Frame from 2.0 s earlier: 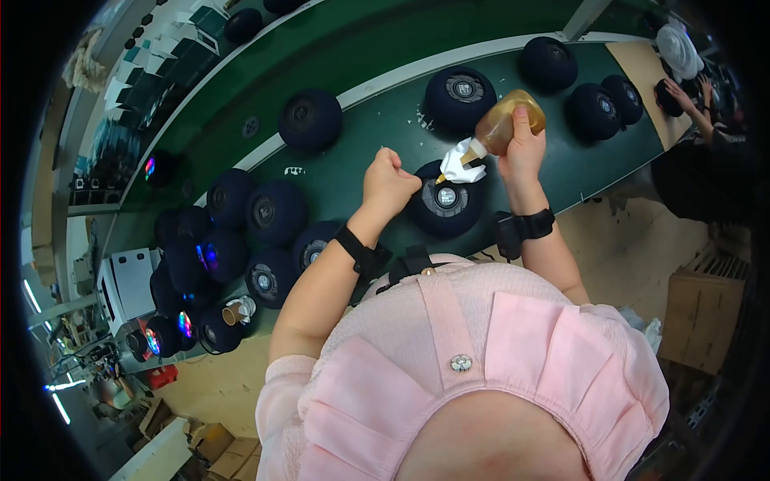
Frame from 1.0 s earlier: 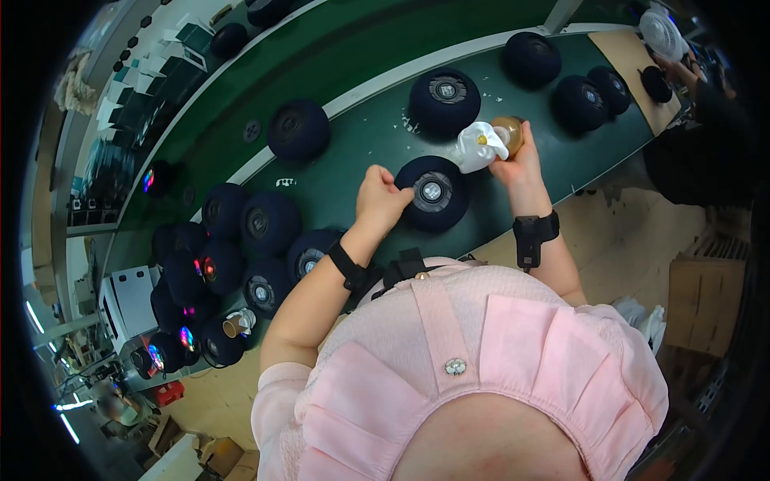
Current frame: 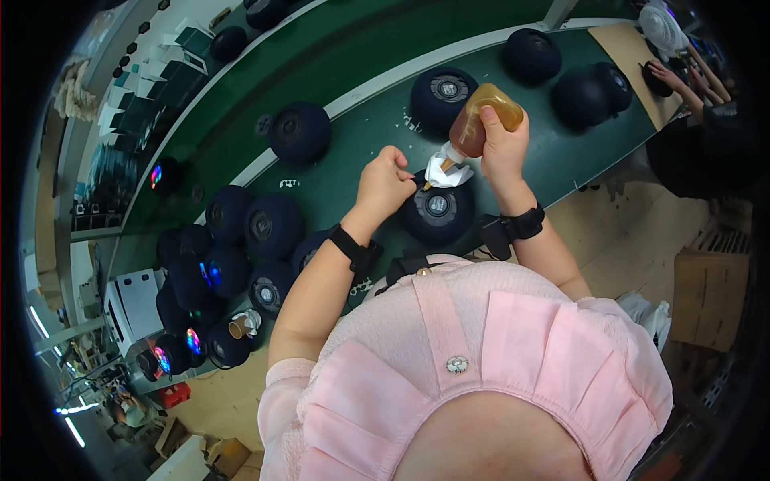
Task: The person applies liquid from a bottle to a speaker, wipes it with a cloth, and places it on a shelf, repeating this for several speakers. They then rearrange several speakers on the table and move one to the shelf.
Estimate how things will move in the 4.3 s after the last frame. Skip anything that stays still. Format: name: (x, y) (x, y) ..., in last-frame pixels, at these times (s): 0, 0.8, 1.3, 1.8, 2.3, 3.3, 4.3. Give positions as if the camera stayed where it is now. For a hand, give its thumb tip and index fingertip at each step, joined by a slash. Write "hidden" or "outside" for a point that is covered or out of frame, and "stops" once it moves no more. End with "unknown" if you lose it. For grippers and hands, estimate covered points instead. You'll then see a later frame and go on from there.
amber glue bottle with tissue-wrapped nozzle: (479, 123) (471, 127) (474, 126) (494, 152) (573, 161) (546, 151) (491, 143)
round navy fabric speaker: (437, 208) (438, 208) (437, 208) (446, 204) (551, 125) stops
round navy fabric speaker: (300, 132) (300, 132) (300, 132) (300, 132) (300, 132) (303, 131) (426, 195)
left hand: (409, 182)/(402, 167) (409, 185)/(396, 171) (408, 185)/(397, 173) (422, 229)/(404, 190) (501, 144)/(489, 120) (298, 118)/(266, 115) (399, 186)/(398, 172)
right hand: (483, 106)/(498, 100) (474, 112)/(493, 103) (467, 118)/(497, 96) (521, 127)/(500, 130) (602, 151)/(581, 142) (568, 134)/(544, 132) (518, 115)/(501, 116)

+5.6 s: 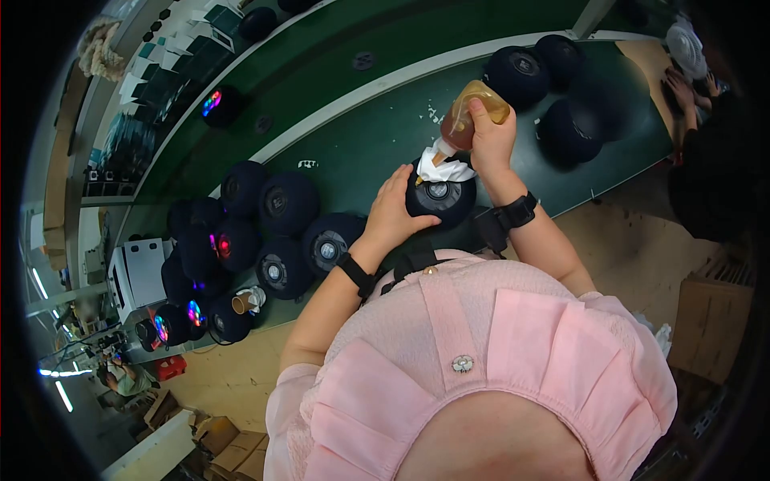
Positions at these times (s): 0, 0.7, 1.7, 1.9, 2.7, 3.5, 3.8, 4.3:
amber glue bottle with tissue-wrapped nozzle: (468, 119) (466, 118) (519, 128) (518, 122) (481, 109) (505, 114) (512, 129) (531, 127)
left hand: (434, 221)/(408, 166) (433, 219)/(406, 166) (439, 173)/(439, 161) (433, 172)/(439, 162) (422, 171)/(419, 161) (424, 172)/(418, 167) (421, 185)/(412, 179) (443, 173)/(447, 165)
right hand: (471, 100)/(487, 97) (463, 108)/(490, 92) (547, 108)/(532, 107) (543, 104)/(536, 100) (473, 99)/(503, 85) (515, 98)/(524, 94) (540, 109)/(522, 111) (553, 108)/(546, 107)

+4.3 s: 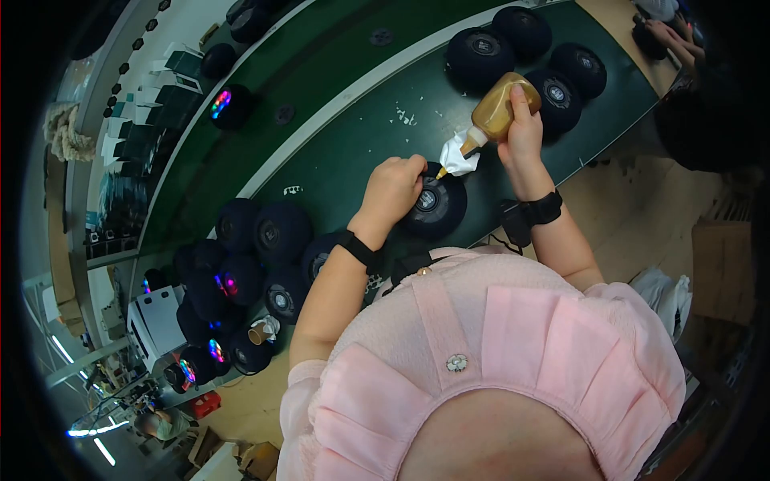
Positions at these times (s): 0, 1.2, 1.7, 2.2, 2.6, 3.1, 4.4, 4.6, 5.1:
amber glue bottle with tissue-wrapped nozzle: (499, 111) (477, 116) (510, 107) (498, 105) (487, 106) (483, 116) (525, 111) (500, 115) (460, 122)
round navy fabric speaker: (431, 201) (435, 202) (442, 193) (444, 193) (446, 192) (451, 188) (482, 124) stops
round navy fabric speaker: (324, 260) (324, 260) (324, 260) (324, 260) (324, 260) (324, 260) (324, 260) (339, 263) (389, 189)
left hand: (419, 176)/(421, 168) (414, 178)/(412, 164) (419, 193)/(404, 170) (431, 171)/(433, 158) (429, 164)/(429, 162) (427, 162)/(424, 159) (348, 221)/(331, 206) (338, 296)/(303, 254) (394, 222)/(344, 188)
right hand: (517, 87)/(510, 86) (472, 108)/(501, 83) (531, 86)/(526, 82) (503, 90)/(521, 77) (481, 95)/(513, 75) (469, 124)/(515, 83) (543, 88)/(512, 94) (520, 86)/(489, 95) (477, 92)/(464, 96)

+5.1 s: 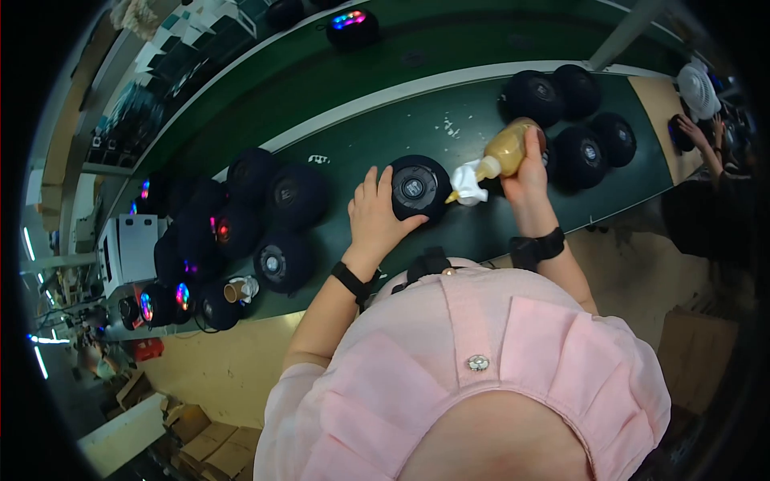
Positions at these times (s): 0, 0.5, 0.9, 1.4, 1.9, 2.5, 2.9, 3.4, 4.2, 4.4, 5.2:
amber glue bottle with tissue-wrapped nozzle: (508, 149) (514, 127) (578, 182) (596, 202) (578, 133) (551, 155) (536, 151) (531, 155) (532, 157) (513, 150) (503, 130)
round navy speaker with colored lights: (353, 29) (353, 29) (363, 15) (396, 10) (197, 144) (139, 221) (151, 214) (154, 214) stops
left hand: (420, 218)/(385, 171) (384, 101)/(370, 93) (348, 18)/(347, 41) (412, 20)/(381, 9) (228, 148)/(183, 139) (145, 206)/(128, 196) (163, 197)/(150, 188) (152, 198)/(142, 195) (177, 186)/(182, 187) (177, 172)/(175, 163) (390, 251)/(392, 233)
right hand: (533, 129)/(517, 128) (540, 108)/(518, 106) (604, 170)/(583, 165) (618, 193)/(599, 189) (598, 122)/(575, 119) (572, 139)/(554, 138) (555, 132)/(539, 134) (549, 132)/(532, 134) (550, 137)/(537, 138) (534, 128)/(520, 127) (522, 111)/(517, 109)

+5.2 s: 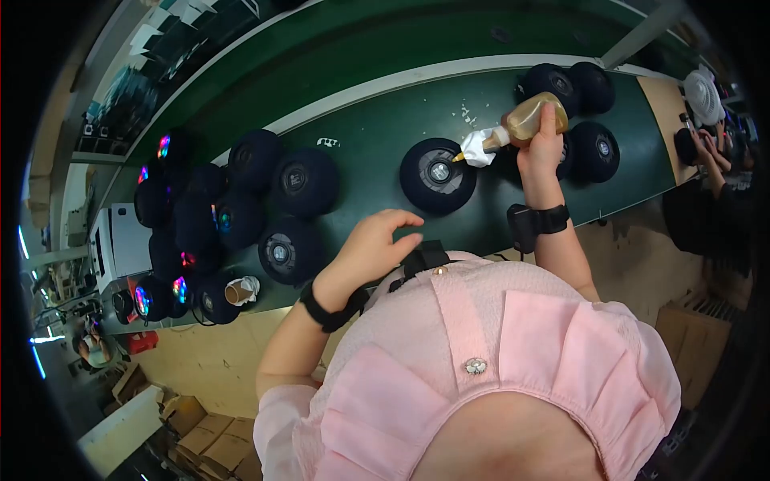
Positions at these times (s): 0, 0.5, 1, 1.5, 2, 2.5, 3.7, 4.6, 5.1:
amber glue bottle with tissue-wrapped nozzle: (528, 121) (508, 96) (491, 86) (493, 82) (526, 102) (506, 98) (510, 94) (470, 90) (453, 89)
left hand: (418, 242)/(419, 222) (450, 204)/(417, 139) stops
right hand: (549, 105)/(542, 103) (519, 76)/(518, 75) (494, 67)/(505, 65) (502, 62)/(504, 61) (544, 82)/(536, 81) (505, 80)/(516, 75) (540, 72)/(518, 72) (468, 73)/(482, 69) (437, 84)/(465, 60)

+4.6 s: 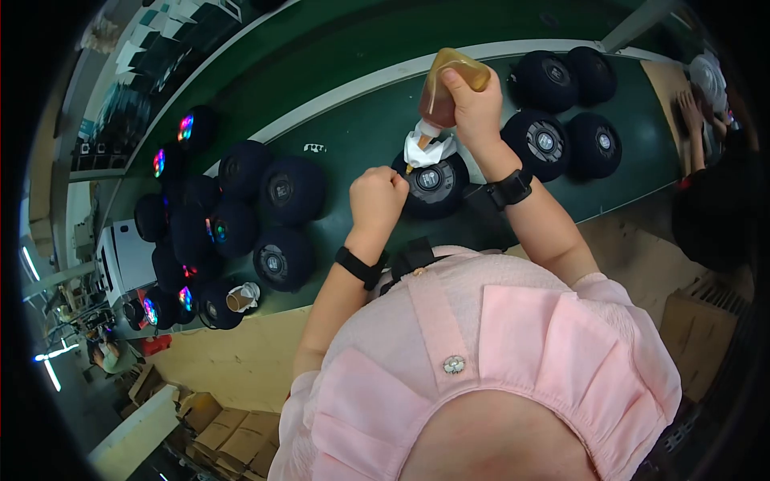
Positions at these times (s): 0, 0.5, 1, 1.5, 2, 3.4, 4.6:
amber glue bottle with tissue-wrapped nozzle: (449, 90) (426, 93) (460, 83) (543, 96) (507, 110) (479, 95) (629, 163)
round navy fabric speaker: (431, 182) (434, 185) (435, 187) (435, 188) (437, 187) (441, 182) (562, 123)
left hand: (395, 177)/(392, 180) (398, 177)/(397, 175) (401, 175)/(399, 174) (425, 220)/(422, 204) (425, 220)/(423, 211) (423, 216)/(420, 204) (545, 139)/(530, 104)
right hand: (444, 72)/(462, 64) (407, 90)/(439, 58) (455, 65)/(475, 53) (578, 76)/(545, 71) (524, 85)/(514, 80) (481, 75)/(485, 67) (646, 156)/(626, 142)

